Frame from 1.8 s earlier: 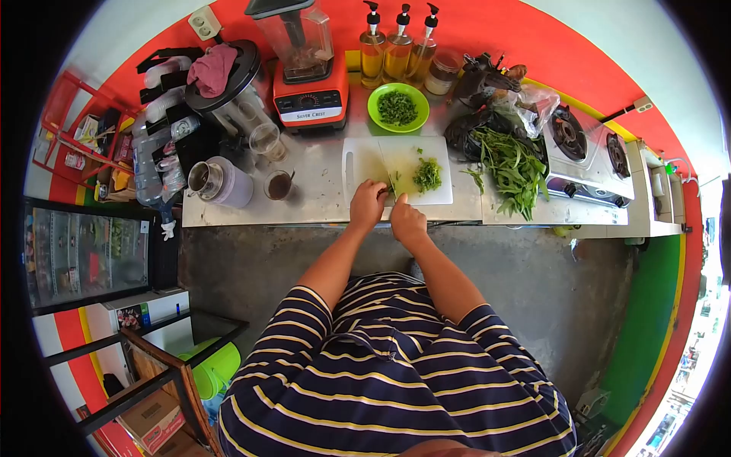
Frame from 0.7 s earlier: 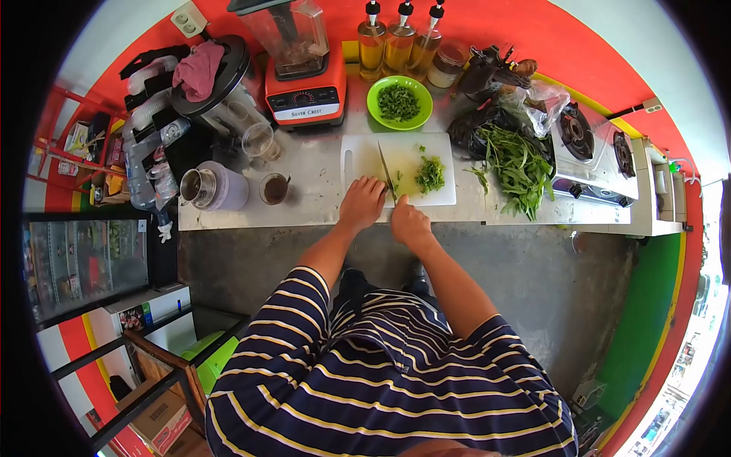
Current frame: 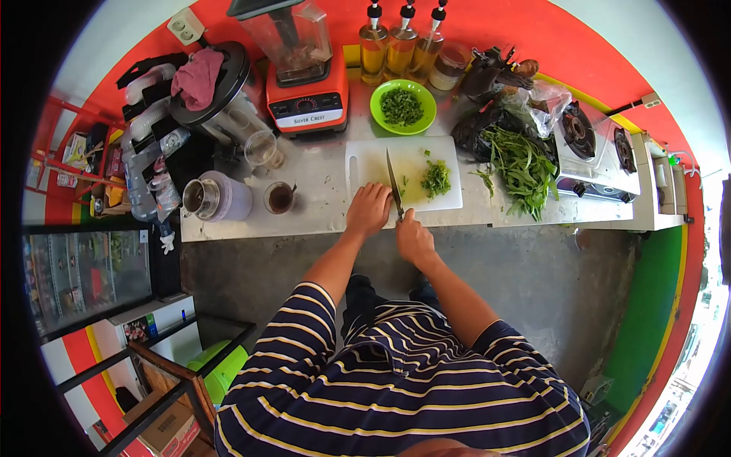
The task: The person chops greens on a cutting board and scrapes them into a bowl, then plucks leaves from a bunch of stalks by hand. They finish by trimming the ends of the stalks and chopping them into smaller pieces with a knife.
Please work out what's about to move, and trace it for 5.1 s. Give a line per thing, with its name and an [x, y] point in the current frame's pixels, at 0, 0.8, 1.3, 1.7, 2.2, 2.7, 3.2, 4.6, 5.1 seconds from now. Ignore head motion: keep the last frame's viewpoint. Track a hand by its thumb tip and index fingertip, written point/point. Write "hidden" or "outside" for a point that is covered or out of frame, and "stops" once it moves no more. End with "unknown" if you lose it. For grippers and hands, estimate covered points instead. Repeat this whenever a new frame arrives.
kitchen knife: [394, 187] [398, 190] [393, 194] [390, 188] [388, 190] [385, 194] [390, 192] [384, 203] [377, 193]
left hand: [391, 196]/[388, 191] [386, 197]/[385, 192] [386, 197]/[389, 191] [386, 198]/[389, 192] [384, 197]/[384, 194] [384, 197]/[383, 192] [384, 197]/[382, 195] [377, 205]/[379, 202] [378, 204]/[376, 203]
right hand: [397, 220]/[409, 218] [402, 221]/[414, 219] [403, 223]/[414, 219] [405, 218]/[413, 210] [403, 220]/[408, 211] [401, 229]/[406, 219] [411, 223]/[413, 211] [403, 235]/[405, 222] [398, 226]/[401, 211]

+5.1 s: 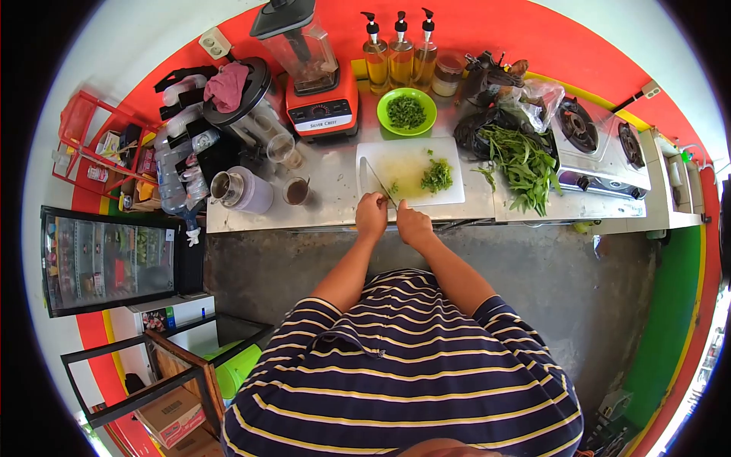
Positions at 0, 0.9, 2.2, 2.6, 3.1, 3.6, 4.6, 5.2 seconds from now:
kitchen knife: [384, 189] [412, 176] [406, 178] [405, 180] [403, 178] [402, 186] [400, 184] [428, 177]
left hand: [384, 199]/[383, 197] [396, 190]/[391, 185] [399, 198]/[361, 167] unknown
right hand: [403, 219]/[407, 206] [427, 208]/[429, 199] [423, 214]/[427, 203] [420, 214]/[424, 203] [418, 208]/[422, 199] [416, 217]/[421, 203] [416, 220]/[420, 209] [434, 209]/[441, 202]

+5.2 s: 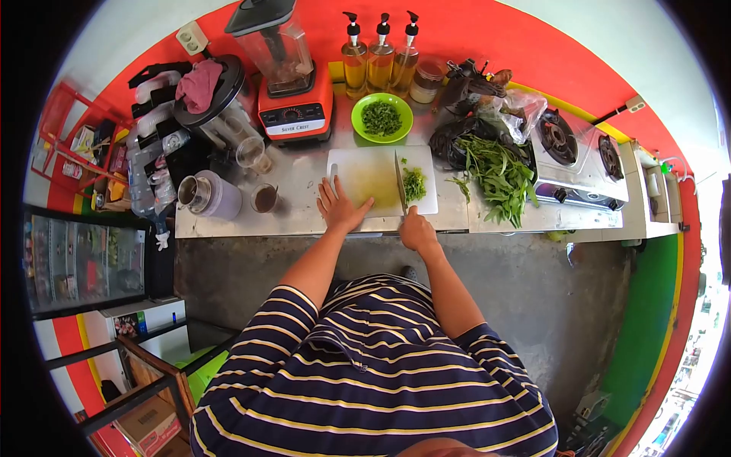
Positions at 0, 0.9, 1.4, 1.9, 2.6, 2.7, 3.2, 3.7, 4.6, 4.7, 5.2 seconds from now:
kitchen knife: [401, 186] [374, 196] [371, 194] [370, 189] [402, 192] [407, 190] [389, 202] [408, 203] [410, 131] stops
white cutting board: [382, 181] [382, 181] [382, 181] [382, 181] [382, 181] [382, 181] [379, 187] [381, 195] [352, 166] [349, 161] [362, 160]
pile of chopped greens: [413, 184] [413, 184] [413, 184] [413, 184] [413, 184] [413, 184] [414, 185] [419, 187] [387, 134] [383, 129] [386, 122]
left hand: [373, 200]/[333, 174] [371, 206]/[332, 174] [371, 206]/[332, 173] [368, 206]/[333, 174] [335, 189]/[323, 174] [334, 186]/[323, 177] [334, 191]/[334, 190] [336, 214]/[348, 204] [327, 203]/[332, 186] [332, 198]/[335, 180] [364, 192]/[361, 178]
right hand: [406, 220]/[414, 213] [387, 233]/[394, 217] [384, 230]/[391, 214] [384, 220]/[389, 210] [411, 226]/[418, 218] [413, 224]/[421, 217] [404, 234]/[408, 223] [423, 239]/[429, 230] [438, 152]/[443, 144] [438, 145]/[440, 139] [439, 138]/[433, 129]

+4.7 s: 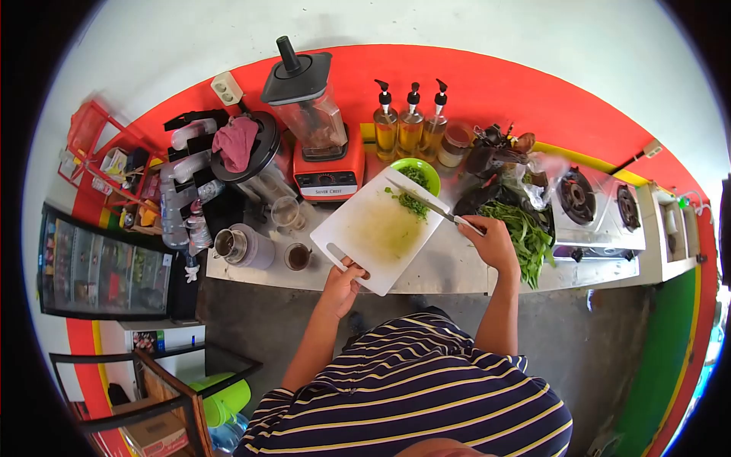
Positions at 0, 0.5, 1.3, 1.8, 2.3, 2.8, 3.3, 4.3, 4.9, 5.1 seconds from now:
kitchen knife: [435, 209] [437, 204] [426, 198] [424, 196] [432, 198] [412, 218] [434, 206] [429, 190] [438, 172] [435, 179]
white cutting board: [379, 231] [392, 229] [389, 234] [386, 235] [385, 236] [383, 239] [388, 237] [406, 236] [416, 235] [417, 240]
pile of chopped greens: [412, 205] [415, 193] [416, 180] [416, 180] [416, 180] hidden hidden hidden hidden hidden
left hand: [363, 270]/[366, 252] [392, 263]/[390, 250] [398, 268]/[396, 254] [398, 269]/[395, 255] [391, 272]/[388, 256] [385, 275]/[382, 259] [387, 270]/[389, 258] [391, 250]/[400, 259] [393, 251]/[401, 259] [400, 254]/[408, 263]
right hand: [462, 225]/[465, 217] [464, 210]/[459, 201] [449, 202]/[445, 195] [441, 204]/[439, 197] [444, 203]/[442, 194] [437, 225]/[432, 215] [444, 212]/[440, 203] [446, 191]/[444, 208] [459, 193]/[459, 186] [454, 204]/[452, 185]

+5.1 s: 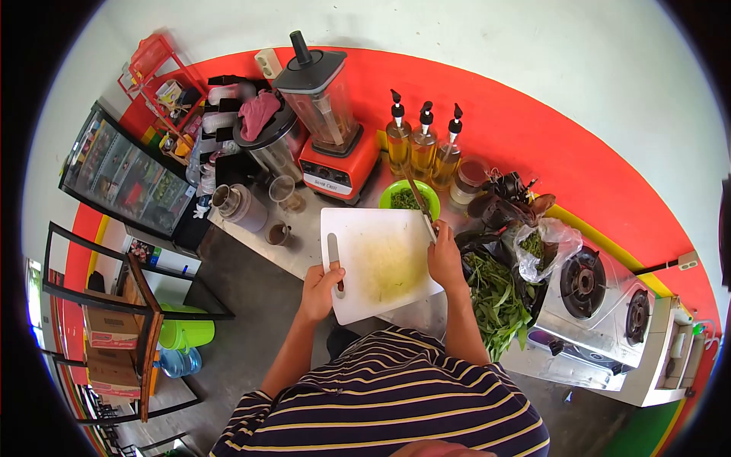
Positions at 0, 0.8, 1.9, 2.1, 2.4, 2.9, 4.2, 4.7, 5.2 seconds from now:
kitchen knife: [423, 208] [435, 229] [422, 242] [425, 252] [418, 284] [410, 301] [420, 313] stops
white cutting board: [380, 262] [355, 249] [337, 244] [332, 245] [344, 260] [363, 283] [375, 275] stops
small leafy sprig: hidden hidden hidden hidden hidden hidden [455, 299] [468, 287] [481, 268]
left hand: [339, 266]/[346, 278] [323, 256]/[329, 267] [303, 247]/[314, 255] [299, 245]/[308, 252] [307, 255]/[319, 259] [330, 272]/[336, 280] [435, 293]/[442, 289] [464, 284]/[467, 277] [471, 256]/[476, 256]
right hand: [434, 241]/[438, 220] [461, 259]/[457, 235] [433, 268]/[437, 251] [435, 286]/[443, 269] [422, 315]/[435, 300] [404, 327]/[419, 317] [455, 306]/[467, 294] [469, 295]/[473, 290] [486, 278]/[492, 270]

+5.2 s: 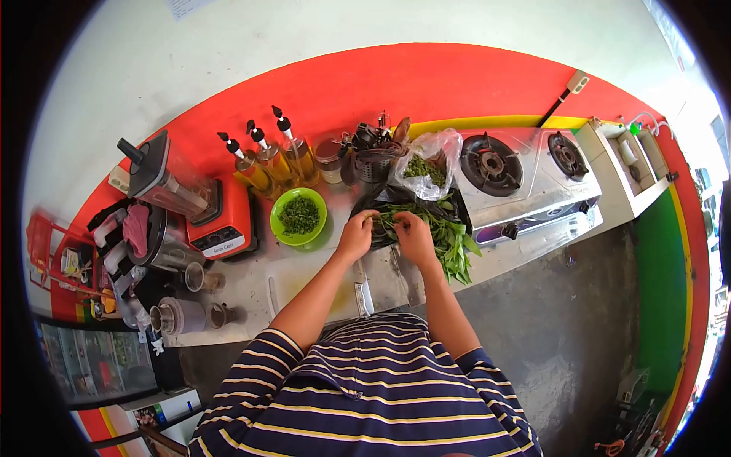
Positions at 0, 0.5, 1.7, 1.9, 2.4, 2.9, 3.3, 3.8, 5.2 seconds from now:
kitchen knife: [360, 295] [360, 295] [360, 295] [360, 295] [360, 295] [360, 295] [360, 295] [360, 295] [349, 273]
leafy stalks with roots: hidden [372, 219] [426, 200] [447, 204] [447, 188] [411, 191] [322, 248] [258, 303] [279, 295]
thin green stalk: hidden hidden hidden hidden [485, 203] [460, 213] [386, 232] [304, 279] hidden
left hand: [371, 216]/[376, 214] [357, 223]/[359, 212] [433, 189]/[427, 178] [452, 192]/[451, 184] [460, 157]/[457, 148] [410, 139]/[405, 137] [322, 213]/[319, 208] [270, 283]/[270, 279] [315, 289]/[316, 286]
right hand: [397, 223]/[397, 214] [376, 214]/[374, 206] [431, 179]/[430, 170] [458, 181]/[456, 173] [483, 198]/[481, 190] [459, 207]/[454, 202] [385, 216]/[382, 208] [300, 265]/[300, 263] [362, 297]/[371, 288]

